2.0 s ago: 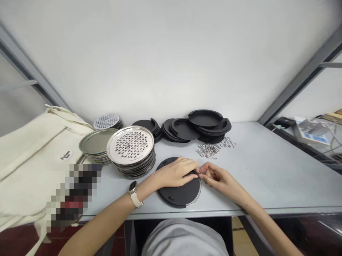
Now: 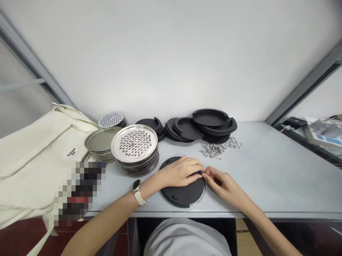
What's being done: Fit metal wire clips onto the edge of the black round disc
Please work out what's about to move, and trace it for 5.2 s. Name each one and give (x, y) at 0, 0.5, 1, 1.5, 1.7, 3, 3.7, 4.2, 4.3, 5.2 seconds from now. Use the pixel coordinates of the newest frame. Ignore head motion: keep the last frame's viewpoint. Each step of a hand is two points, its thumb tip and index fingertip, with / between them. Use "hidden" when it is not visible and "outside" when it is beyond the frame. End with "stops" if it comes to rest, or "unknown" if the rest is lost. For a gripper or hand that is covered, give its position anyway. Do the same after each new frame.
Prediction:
right hand: (203, 175)/(209, 183) (204, 174)/(212, 184) (204, 174)/(213, 184) (204, 175)/(212, 185) (204, 175)/(212, 185) (209, 168)/(211, 177) (205, 174)/(207, 182) (204, 172)/(205, 182) (204, 172)/(205, 183) (204, 173)/(202, 182)

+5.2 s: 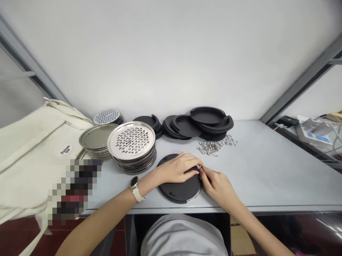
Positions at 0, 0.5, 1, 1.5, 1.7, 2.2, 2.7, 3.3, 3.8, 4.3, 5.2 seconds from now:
right hand: (201, 170)/(199, 178) (201, 170)/(199, 177) (201, 169)/(199, 180) (201, 169)/(199, 179) (200, 169)/(198, 178) (199, 169)/(201, 182) stops

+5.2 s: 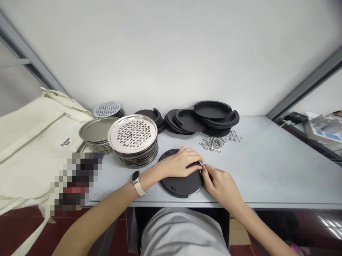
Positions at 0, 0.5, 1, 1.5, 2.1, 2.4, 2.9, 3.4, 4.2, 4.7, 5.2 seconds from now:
right hand: (203, 168)/(204, 178) (203, 168)/(209, 179) (203, 169)/(212, 179) (204, 168)/(212, 180) (204, 167)/(207, 173) stops

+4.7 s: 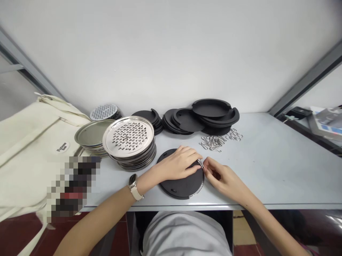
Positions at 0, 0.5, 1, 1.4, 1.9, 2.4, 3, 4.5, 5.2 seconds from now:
left hand: (200, 167)/(203, 161) (200, 167)/(202, 160) (201, 167)/(201, 163) (200, 167)/(201, 164) (201, 168)/(202, 165) (201, 168)/(204, 164) (200, 168)/(204, 165) (200, 168)/(204, 168) (185, 165)/(203, 165)
right hand: (204, 170)/(208, 174) (204, 167)/(207, 173) (204, 166)/(208, 166) (204, 166)/(205, 170) (204, 169)/(208, 174) stops

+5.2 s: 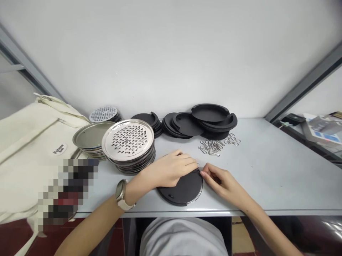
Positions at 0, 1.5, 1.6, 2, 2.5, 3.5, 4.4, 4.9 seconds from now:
black round disc with metal rim: (179, 180) hidden (180, 181) (179, 180) (179, 180) (183, 180) (195, 182) (188, 181)
metal wire clip: (200, 170) (200, 167) (201, 167) (200, 166) (200, 167) (202, 165) (207, 156) (195, 155)
right hand: (202, 172)/(208, 181) (203, 171)/(210, 180) (203, 170)/(211, 179) (205, 169)/(205, 171) (203, 169)/(203, 174) (205, 167)/(209, 176) (210, 159)/(211, 165) (200, 156)/(201, 162)

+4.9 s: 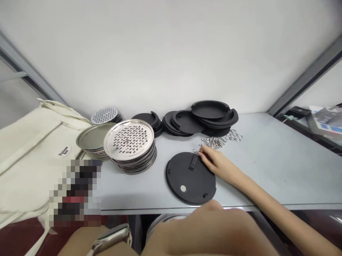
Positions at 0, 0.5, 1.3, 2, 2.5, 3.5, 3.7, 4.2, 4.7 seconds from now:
black round disc with metal rim: (190, 178) (182, 175) (183, 172) (185, 174) (187, 175) stops
metal wire clip: (197, 152) (190, 150) (187, 151) (188, 149) (188, 148) (190, 150) (189, 150) (189, 148) (190, 147)
right hand: (201, 154)/(203, 159) (193, 150)/(196, 155) (191, 149)/(194, 155) (193, 149)/(195, 154) (193, 150)/(196, 156) (196, 154)/(198, 157) (194, 151)/(197, 157) (193, 149)/(194, 154) (194, 148)/(195, 151)

